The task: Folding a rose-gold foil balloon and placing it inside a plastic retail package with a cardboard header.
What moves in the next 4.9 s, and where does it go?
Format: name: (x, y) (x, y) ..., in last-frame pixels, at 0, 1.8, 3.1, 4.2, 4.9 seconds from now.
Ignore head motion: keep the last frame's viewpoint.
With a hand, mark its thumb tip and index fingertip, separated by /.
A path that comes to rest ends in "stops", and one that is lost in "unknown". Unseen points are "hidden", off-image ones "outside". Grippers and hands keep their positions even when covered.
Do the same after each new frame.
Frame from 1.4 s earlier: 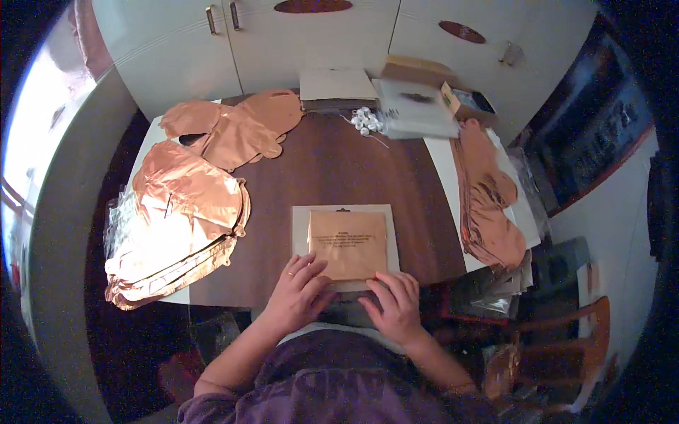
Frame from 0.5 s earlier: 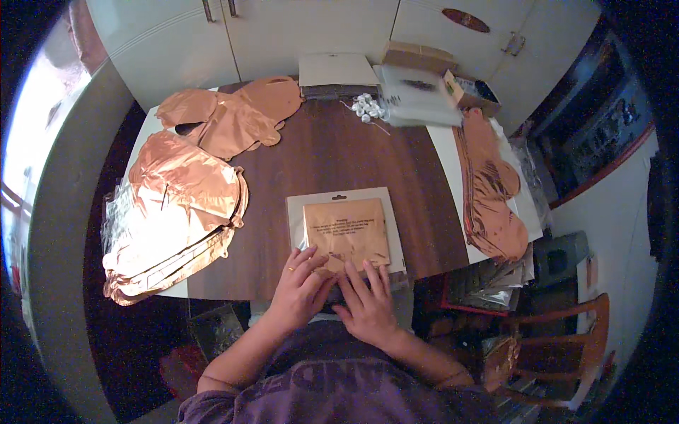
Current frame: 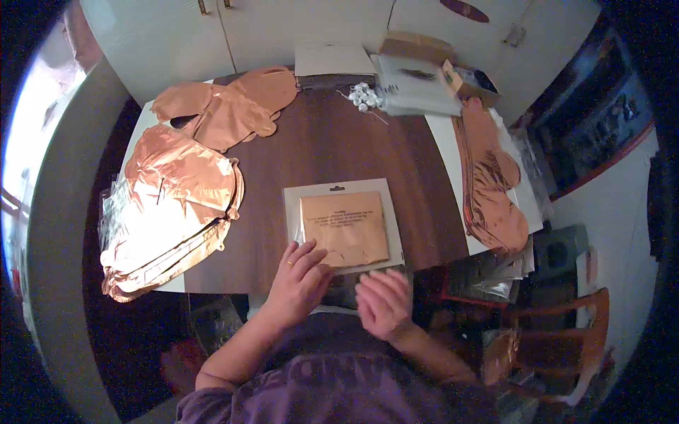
plastic retail package with folded rose-gold balloon: (343, 229) (336, 237) (336, 235) (335, 238) (328, 233)
thin clear plastic straw: hidden hidden hidden (322, 108) (396, 280)
left hand: (328, 278)/(327, 268) (310, 290)/(313, 275) (339, 294)/(349, 276) (337, 298)/(347, 282) (342, 283)/(349, 267)
right hand: (360, 297)/(360, 287) (381, 280)/(381, 264) (343, 91)/(344, 91) (335, 108)/(336, 106) (402, 294)/(402, 282)

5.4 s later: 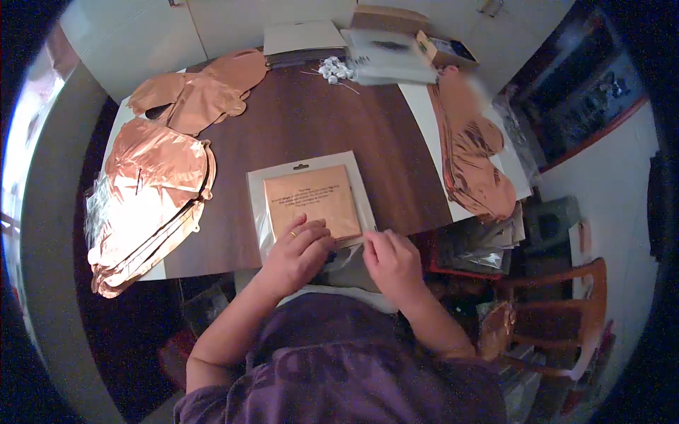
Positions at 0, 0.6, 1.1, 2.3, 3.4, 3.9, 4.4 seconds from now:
left hand: (323, 254)/(330, 241) (324, 257)/(333, 242) (320, 256)/(332, 240) (332, 253)/(348, 239) (207, 304)/(206, 302) (184, 313)/(185, 311) (192, 329)/(193, 325)
right hand: (363, 247)/(367, 235) (369, 246)/(372, 229) (376, 251)/(377, 233) (379, 248)/(382, 240) (361, 253)/(366, 245) (384, 251)/(391, 244) (378, 261)/(374, 218)

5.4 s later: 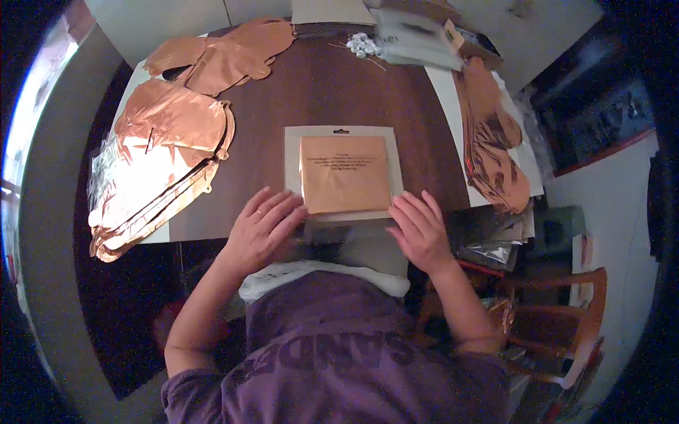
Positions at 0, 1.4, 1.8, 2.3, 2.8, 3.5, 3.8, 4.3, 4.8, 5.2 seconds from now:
plastic retail package with folded rose-gold balloon: (343, 174) (345, 207) (375, 174) (369, 153) (364, 149) (382, 180) (361, 185) (361, 184) (400, 215) (535, 257)
left hand: (290, 235)/(303, 208) (318, 244)/(337, 216) (304, 231)/(259, 143) (321, 167)/(299, 112) (319, 158)/(300, 116) (317, 170)/(299, 123) (354, 211)/(355, 165) (355, 216)/(342, 166) (320, 237)/(309, 182) (289, 250)/(296, 229)
right hand: (393, 229)/(392, 208) (422, 232)/(413, 222) (417, 221)/(412, 209) (411, 177)/(409, 165) (405, 170)/(401, 164) (435, 192)/(429, 189) (403, 189)/(401, 191) (408, 183)/(400, 189) (446, 229)/(446, 217) (544, 273)/(547, 270)

